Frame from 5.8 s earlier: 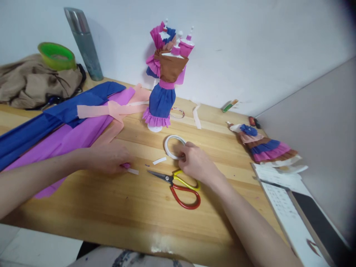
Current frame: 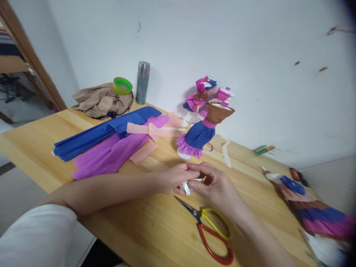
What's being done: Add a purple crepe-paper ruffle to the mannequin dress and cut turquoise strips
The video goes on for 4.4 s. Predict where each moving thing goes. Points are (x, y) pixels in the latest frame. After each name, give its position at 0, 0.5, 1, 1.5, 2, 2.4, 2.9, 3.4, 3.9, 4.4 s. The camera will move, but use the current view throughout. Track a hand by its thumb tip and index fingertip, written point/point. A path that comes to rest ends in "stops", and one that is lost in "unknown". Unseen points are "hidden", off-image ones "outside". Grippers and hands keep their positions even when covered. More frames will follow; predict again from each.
small purple paper scrap: hidden hidden hidden hidden (196, 172) (193, 173) (193, 174) (195, 176) (197, 177) (197, 180)
white tape backing strip: (187, 187) (177, 187) (189, 182) (201, 178) (201, 180) (200, 181) (200, 182) (199, 183) hidden hidden
left hand: (205, 173)/(201, 176) (189, 151)/(197, 171) (189, 160)/(189, 176) (212, 179)/(206, 182) (213, 181)/(205, 181) (199, 177)/(200, 178) (201, 182)/(203, 185) (203, 185)/(200, 184) (204, 184)/(201, 186) (196, 183)/(199, 186)
right hand: (186, 180)/(184, 168) (184, 178)/(178, 181) (185, 182)/(180, 183) (199, 178)/(198, 182) (200, 177)/(199, 177) (198, 180)/(189, 178) (198, 177)/(193, 181) (201, 182)/(196, 184) (201, 181)/(195, 178) (191, 181)/(181, 175)

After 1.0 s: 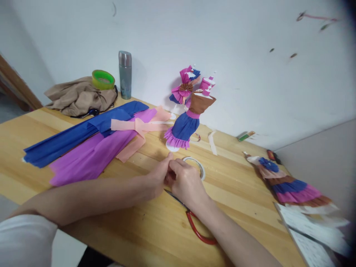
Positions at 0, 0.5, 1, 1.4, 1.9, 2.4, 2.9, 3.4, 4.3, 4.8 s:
small purple paper scrap: hidden hidden (182, 164) (179, 164) (179, 166) (181, 167) (183, 169) (183, 170) (184, 174) (179, 170)
white tape backing strip: (175, 174) (187, 169) (186, 170) (186, 171) (186, 172) (185, 174) hidden hidden hidden hidden
left hand: (175, 152)/(176, 168) (196, 168)/(192, 171) (197, 171)/(190, 171) (185, 168)/(186, 168) (187, 173)/(189, 175) (189, 175)/(186, 175) (189, 174)/(187, 177) (183, 174)/(185, 176) (186, 174)/(185, 180) (183, 173)/(184, 169)
right hand: (173, 174)/(168, 176) (185, 169)/(185, 173) (186, 167)/(184, 168) (184, 171)/(175, 170) (184, 168)/(180, 172) (187, 172)/(182, 175) (187, 171)/(181, 170) (179, 173)/(169, 167) (181, 173)/(174, 165) (185, 172)/(176, 171)

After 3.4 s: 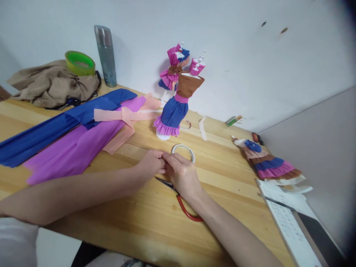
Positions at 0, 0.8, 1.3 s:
left hand: (172, 161)/(175, 164) (174, 162)/(174, 167) (172, 161)/(173, 157)
right hand: (168, 161)/(158, 157) (170, 161)/(162, 154) (174, 160)/(165, 159)

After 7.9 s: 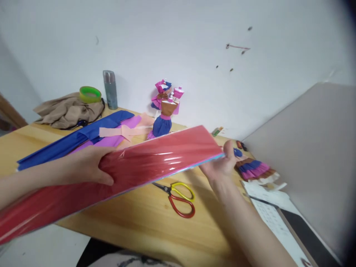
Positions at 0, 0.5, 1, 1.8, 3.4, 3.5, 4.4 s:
white tape roll: hidden hidden (175, 156) (175, 156) (190, 165) (191, 164) (186, 161)
plastic-wrapped pack of crepe paper: (120, 174) (117, 173) (119, 166) (115, 180) hidden (70, 126) (92, 144)
right hand: (224, 137)/(201, 129) (193, 169)/(190, 150) (195, 171)/(194, 164) (203, 178)/(204, 179) (200, 174)/(191, 170) (199, 174)/(191, 170) (179, 175)/(167, 174)

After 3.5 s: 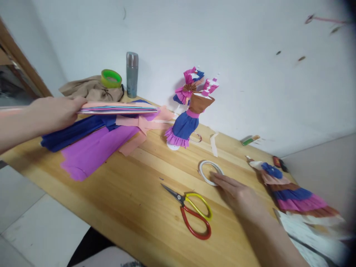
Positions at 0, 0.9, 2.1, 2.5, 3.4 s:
plastic-wrapped pack of crepe paper: (86, 108) (106, 130) (107, 137) (107, 148) (87, 134)
left hand: (78, 109)/(81, 104) (118, 129)/(115, 122) (115, 111)/(122, 118) (121, 115)/(131, 126) (84, 141)/(95, 124)
right hand: (219, 186)/(210, 179) (198, 185)/(182, 180) (124, 109)/(126, 115) (120, 113)/(130, 113) (150, 94)/(161, 85)

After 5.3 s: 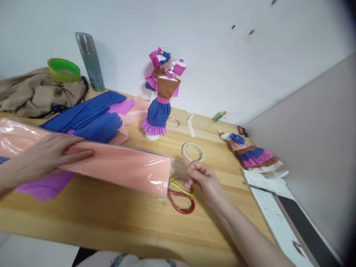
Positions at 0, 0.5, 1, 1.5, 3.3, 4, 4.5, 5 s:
plastic-wrapped pack of crepe paper: (89, 157) (82, 164) (87, 161) (92, 159) (73, 160) (85, 154) (82, 153) (83, 152)
left hand: (67, 156)/(90, 156) (115, 207)/(132, 199) unknown
right hand: (181, 170)/(188, 180) (173, 182)/(179, 192) (176, 185)/(188, 189) (180, 192)/(167, 188) (147, 186)/(158, 195) (154, 170)/(162, 175) (155, 170)/(166, 174) (162, 165)/(165, 163)

